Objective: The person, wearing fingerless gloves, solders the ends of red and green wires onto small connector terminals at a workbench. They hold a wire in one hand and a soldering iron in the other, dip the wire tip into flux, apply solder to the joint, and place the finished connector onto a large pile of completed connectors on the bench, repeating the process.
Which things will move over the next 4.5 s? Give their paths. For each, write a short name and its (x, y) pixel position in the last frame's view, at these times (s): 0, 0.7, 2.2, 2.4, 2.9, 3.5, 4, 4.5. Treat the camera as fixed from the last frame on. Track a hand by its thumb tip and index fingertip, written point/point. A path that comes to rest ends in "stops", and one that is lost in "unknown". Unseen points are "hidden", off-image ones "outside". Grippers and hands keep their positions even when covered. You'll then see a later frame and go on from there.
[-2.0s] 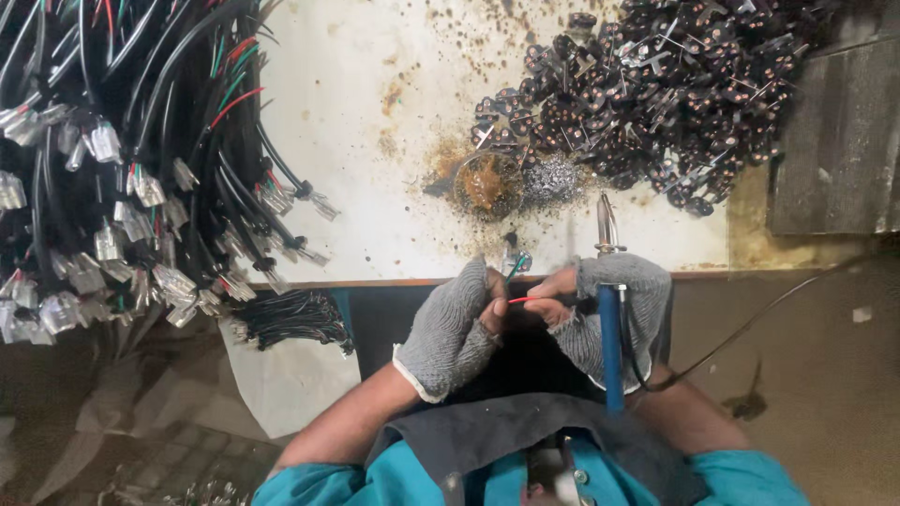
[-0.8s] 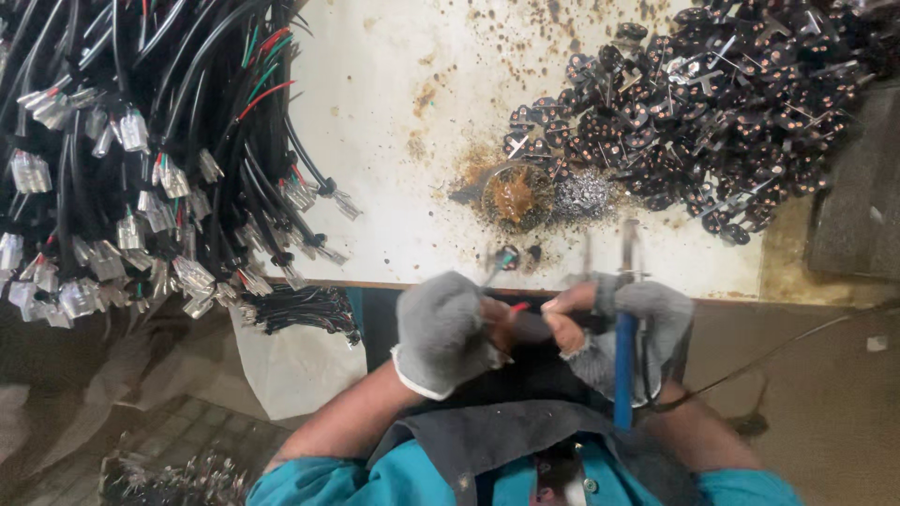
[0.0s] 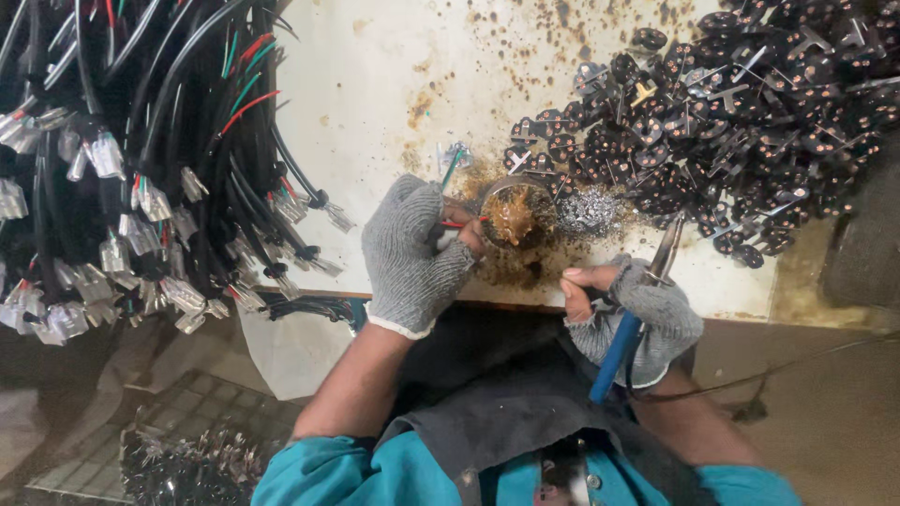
blue-handled soldering iron: (637, 309) (646, 329) (600, 337) (596, 333) (598, 326) (608, 360) (593, 370) (589, 369)
black cable with red and green wires: (443, 219) (460, 248) (521, 317) (523, 315) (532, 308) stops
small black round connector: (457, 156) (478, 187) (539, 304) (538, 302) (545, 296) stops
left hand: (474, 227)/(457, 220) (494, 252)/(476, 249) (517, 345)/(516, 312) (522, 335)/(516, 310) (528, 317)/(521, 306) (533, 304)/(516, 308) (534, 311)/(515, 317) (539, 312)/(521, 315)
right hand: (568, 278)/(586, 279) (582, 296)/(595, 295) (550, 318)/(577, 325) (553, 314)/(570, 311) (555, 309)/(564, 308) (566, 372)/(577, 315) (572, 360)/(562, 333) (574, 362)/(563, 326)

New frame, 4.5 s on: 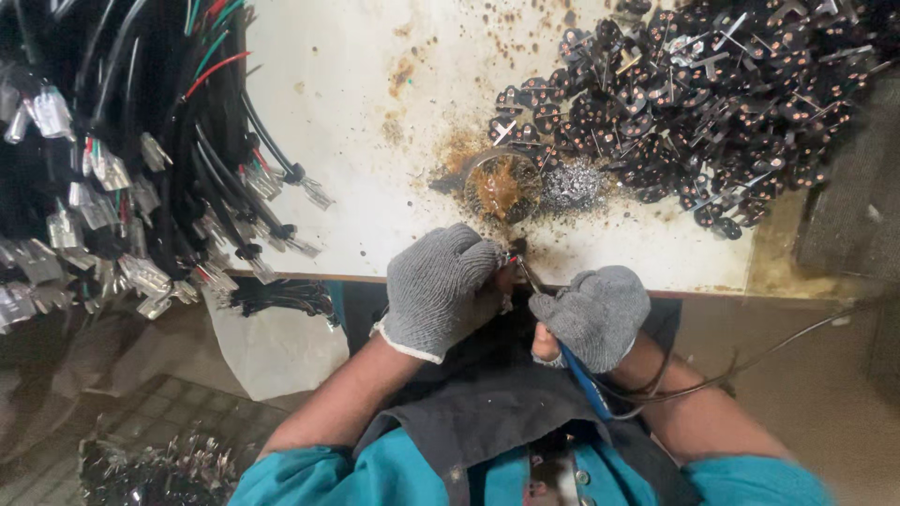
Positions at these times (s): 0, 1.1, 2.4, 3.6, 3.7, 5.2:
blue-handled soldering iron: (561, 337) (560, 331) (675, 196) (599, 273) (590, 271) (610, 296)
small black round connector: hidden hidden (622, 158) (540, 247) (539, 243) hidden
left hand: (508, 272)/(488, 274) (504, 268)/(488, 264) (504, 262)/(485, 267) (502, 260)/(485, 261) (502, 266)/(488, 259) (507, 301)/(506, 270)
right hand: (546, 332)/(534, 294) (546, 330)/(548, 318) (620, 169)/(645, 173) (538, 248)/(561, 258) (542, 249)/(560, 255) (560, 280)/(547, 270)

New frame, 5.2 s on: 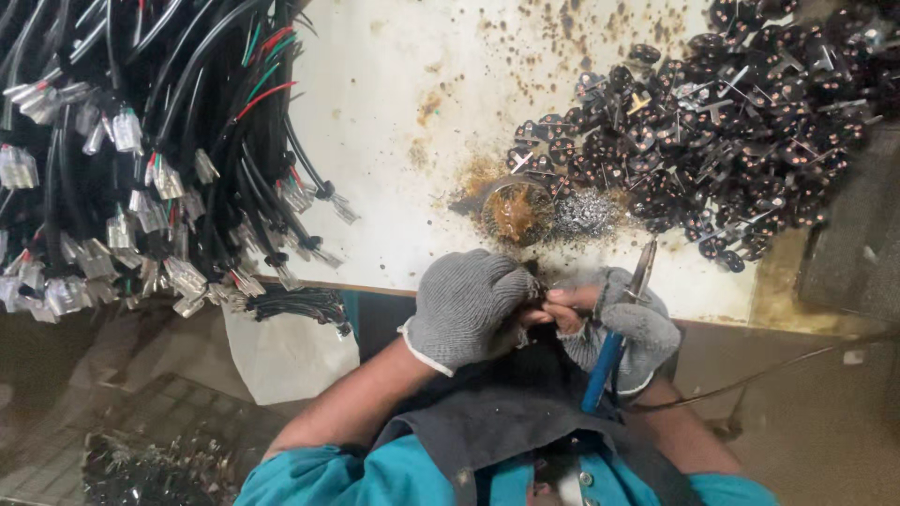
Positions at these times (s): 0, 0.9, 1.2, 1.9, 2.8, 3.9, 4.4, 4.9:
blue-handled soldering iron: (620, 325) (618, 277) (631, 286) (603, 297) (684, 345) (644, 356) (640, 332) (643, 330)
black cable with red and green wires: (527, 299) (501, 308) (520, 283) hidden hidden hidden hidden hidden
small black round connector: (537, 292) (534, 274) (533, 267) hidden hidden hidden hidden hidden
black cable with red and green wires: hidden hidden hidden (255, 195) (533, 329) (527, 306) (518, 320) (522, 327)
small black round connector: hidden (564, 239) (573, 244) (543, 267) stops
left hand: (521, 323)/(521, 293) (506, 300)/(520, 297) (528, 300)/(543, 280) (287, 192)/(258, 181) (457, 368)/(510, 318) (529, 331)/(534, 321) (528, 332)/(530, 324) (540, 345)/(535, 336)
right hand: (573, 306)/(560, 296) (568, 259)/(576, 248) (576, 265)/(584, 252) (542, 276)/(571, 274) (569, 334)/(586, 324) (568, 318)/(577, 317) (557, 328)/(574, 324) (560, 339)/(568, 331)

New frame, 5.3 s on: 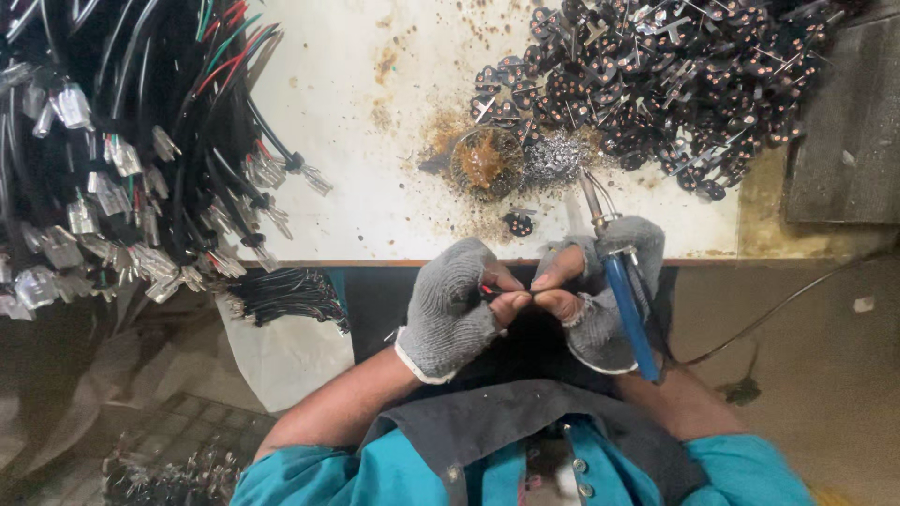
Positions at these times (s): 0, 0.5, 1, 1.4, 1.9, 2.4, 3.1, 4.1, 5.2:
blue-handled soldering iron: (619, 273) (621, 241) (579, 254) (572, 252) (576, 262) (583, 308) (576, 311) (574, 310) (570, 315)
black cable with red and green wires: (489, 290) (408, 198) (422, 191) (422, 187) (461, 266) (484, 256) stops
left hand: (525, 298)/(509, 292) (442, 194)/(424, 199) (457, 192)/(437, 187) (453, 187)/(438, 186) (487, 263)/(477, 256) (490, 269)/(487, 248) (493, 264)/(486, 250) (495, 260)/(490, 245) (497, 269)/(487, 248)
right hand: (540, 299)/(547, 292) (548, 228)/(565, 228) (520, 254)/(549, 241) (519, 246)/(543, 230) (514, 267)/(535, 239) (546, 308)/(554, 273) (550, 292)/(545, 276) (550, 299)/(545, 278) (544, 307)/(535, 292)

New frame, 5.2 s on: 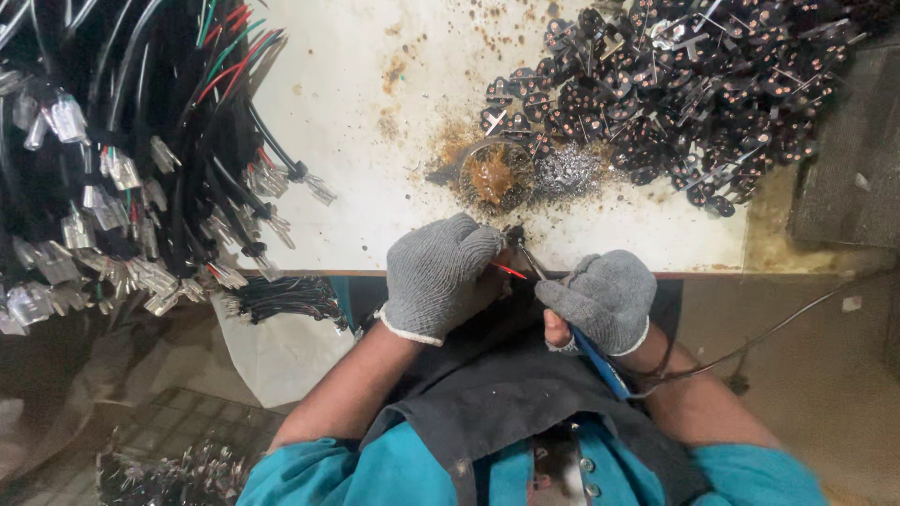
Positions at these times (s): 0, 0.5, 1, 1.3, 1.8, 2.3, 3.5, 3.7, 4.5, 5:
blue-handled soldering iron: (571, 322) (586, 267) (582, 261) (607, 267) (601, 262) (593, 279) (623, 252) (611, 257) (600, 271) (590, 264)
black cable with red and green wires: (492, 261) (493, 261) (495, 259) (500, 261) (501, 263) (495, 268) (418, 200) (421, 194) (446, 279) (508, 286)
small black round connector: (513, 236) (514, 236) (510, 236) (514, 239) (514, 240) (504, 233) (423, 142) (428, 138) (456, 215) (530, 264)
left hand: (500, 277)/(491, 257) (501, 273)/(493, 258) (502, 274)/(497, 252) (505, 278)/(497, 249) (501, 290)/(497, 254) (501, 275)/(489, 274) (449, 204)/(429, 209) (453, 199)/(436, 198) (469, 269)/(448, 279) (505, 330)/(499, 314)
right hand: (545, 313)/(537, 298) (549, 251)/(552, 260) (533, 252)/(525, 238) (538, 263)/(555, 244) (524, 261)/(534, 255) (515, 294)/(530, 260) (552, 240)/(570, 234) (548, 242)/(554, 239) (534, 257)/(542, 235) (534, 264)/(535, 252)

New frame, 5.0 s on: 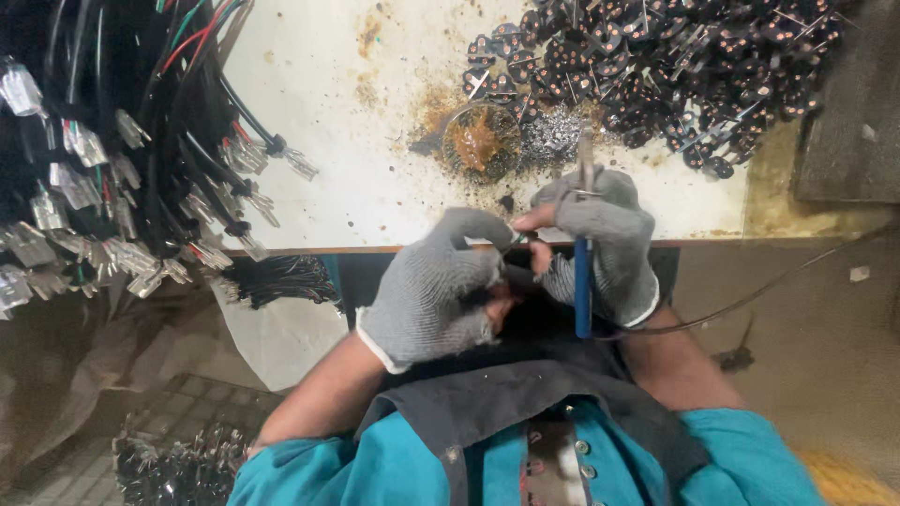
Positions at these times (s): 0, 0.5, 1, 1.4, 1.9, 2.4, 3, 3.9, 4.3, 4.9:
blue-handled soldering iron: (584, 235) (557, 238) (550, 244) (563, 298) (559, 305) (569, 300) (557, 305) (676, 215) (726, 156) (715, 197)
black cable with red and green wires: (499, 260) (489, 236) (488, 232) (488, 229) (489, 235) (487, 231) (492, 232) (488, 227) stops
small black round connector: (522, 236) (504, 227) (497, 222) stops
small black round connector: hidden hidden hidden hidden hidden hidden hidden hidden (640, 141) (625, 167)
left hand: (497, 305)/(490, 288) (477, 260)/(480, 228) (484, 242)/(481, 225) (486, 251)/(483, 230) (487, 257)/(485, 235) (489, 252)/(484, 230) (489, 248)/(482, 231) (488, 245)/(481, 237) (489, 240)/(483, 230) (491, 233)/(483, 226)
right hand: (526, 237)/(526, 224) (507, 241)/(524, 220) (498, 233)/(516, 226) (527, 301)/(533, 278) (535, 297)/(534, 291) (541, 296)/(544, 278) (533, 289)/(554, 312) (603, 198)/(633, 200) (641, 148)/(685, 139) (630, 193)/(676, 184)

